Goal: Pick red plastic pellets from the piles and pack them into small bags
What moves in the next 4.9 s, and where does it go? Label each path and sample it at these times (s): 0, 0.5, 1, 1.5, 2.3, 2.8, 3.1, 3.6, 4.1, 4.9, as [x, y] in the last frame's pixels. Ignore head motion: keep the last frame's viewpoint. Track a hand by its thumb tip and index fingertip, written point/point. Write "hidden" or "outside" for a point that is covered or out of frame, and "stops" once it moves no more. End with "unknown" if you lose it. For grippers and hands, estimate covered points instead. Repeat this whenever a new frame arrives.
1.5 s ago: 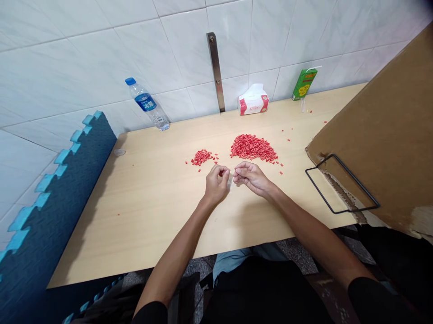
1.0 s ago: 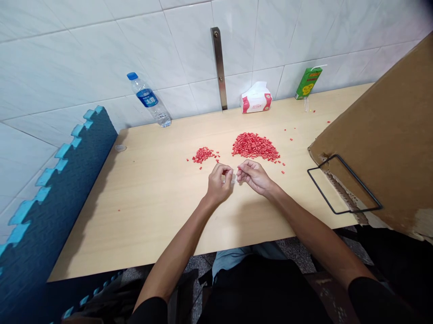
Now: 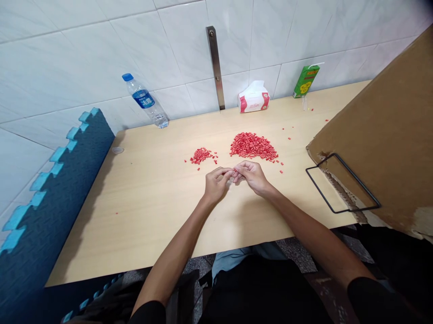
small clear plastic bag: [230, 180] [232, 183] [231, 184] [231, 183] [234, 172] stops
left hand: [233, 173]/[234, 173] [235, 174]/[234, 173] [235, 174]/[234, 175] [234, 174]/[234, 173] [202, 152]/[203, 151] [199, 152]/[198, 150] [227, 171]/[224, 166] [249, 194]/[239, 167] [246, 168]/[236, 152] [217, 158]/[210, 149]
right hand: [235, 167]/[236, 171] [236, 168]/[235, 172] [235, 169]/[235, 173] [235, 169]/[235, 173] [248, 147]/[249, 145] [241, 151]/[244, 146] [243, 149]/[243, 148] [246, 149]/[244, 149] [246, 149]/[244, 150] [245, 148]/[244, 147]

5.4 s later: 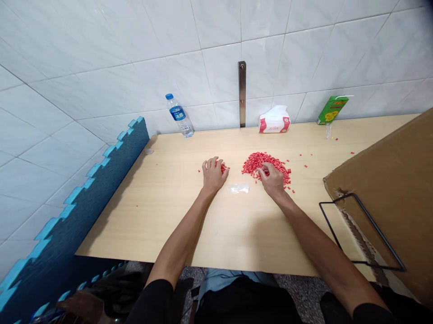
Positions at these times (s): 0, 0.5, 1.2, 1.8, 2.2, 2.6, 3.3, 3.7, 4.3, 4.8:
left hand: [228, 169]/[225, 162] [245, 195]/[243, 190] [239, 185]/[239, 187] [237, 184]/[238, 185] [235, 182]/[236, 184] [235, 182]/[237, 181] [236, 182]/[239, 180] [236, 182]/[237, 180] [232, 179]/[234, 181] [231, 179]/[233, 181]
right hand: [259, 168]/[260, 165] [252, 172]/[250, 172] [251, 169]/[250, 171] [248, 174]/[247, 176] [239, 183]/[238, 182] [237, 182]/[236, 184] [238, 179]/[237, 183] [237, 180]/[236, 183] [238, 180]/[241, 181] [246, 176]/[249, 178]

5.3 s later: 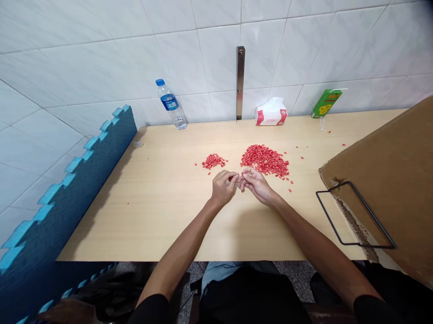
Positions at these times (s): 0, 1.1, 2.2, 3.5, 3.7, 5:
left hand: [238, 176]/[239, 177] [239, 177]/[239, 178] [241, 178]/[241, 177] [217, 165]/[218, 163] [220, 167]/[220, 165] [240, 182]/[240, 184]
right hand: [243, 175]/[245, 174] [242, 175]/[243, 176] [243, 174]/[242, 176] [263, 164]/[262, 162] [264, 165]/[264, 161] [259, 166]/[252, 163]

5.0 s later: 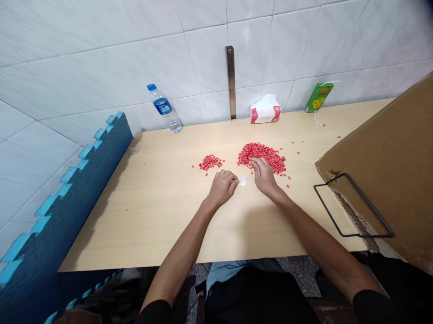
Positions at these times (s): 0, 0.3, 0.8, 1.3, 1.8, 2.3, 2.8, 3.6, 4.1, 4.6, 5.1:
left hand: [237, 181]/[237, 183] [233, 177]/[235, 179] [233, 178]/[235, 178] [234, 179]/[235, 179] [234, 179]/[234, 178] [234, 176]/[233, 178] [236, 176]/[236, 178] [237, 176]/[238, 177] [239, 179]/[239, 173] [239, 179]/[241, 175] [239, 179]/[241, 176]
right hand: [255, 164]/[248, 161] [249, 168]/[243, 169] [246, 171]/[241, 171] [241, 176]/[240, 173] [239, 178]/[241, 175] [238, 178]/[239, 177] [239, 175]/[238, 183] [237, 173]/[235, 182] [238, 171]/[238, 181] stops

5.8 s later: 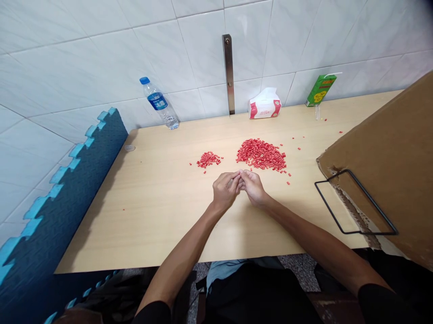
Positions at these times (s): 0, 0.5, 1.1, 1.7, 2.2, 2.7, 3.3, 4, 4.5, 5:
left hand: [237, 177]/[241, 173] [239, 177]/[239, 172] [212, 163]/[210, 158] [238, 181]/[238, 181] [233, 175]/[235, 177] stops
right hand: [239, 170]/[238, 179] [240, 170]/[239, 179] [255, 162]/[254, 165] [253, 167]/[252, 170] [250, 163]/[250, 165] [242, 172]/[244, 170] [242, 175]/[239, 173] [239, 175]/[240, 174] stops

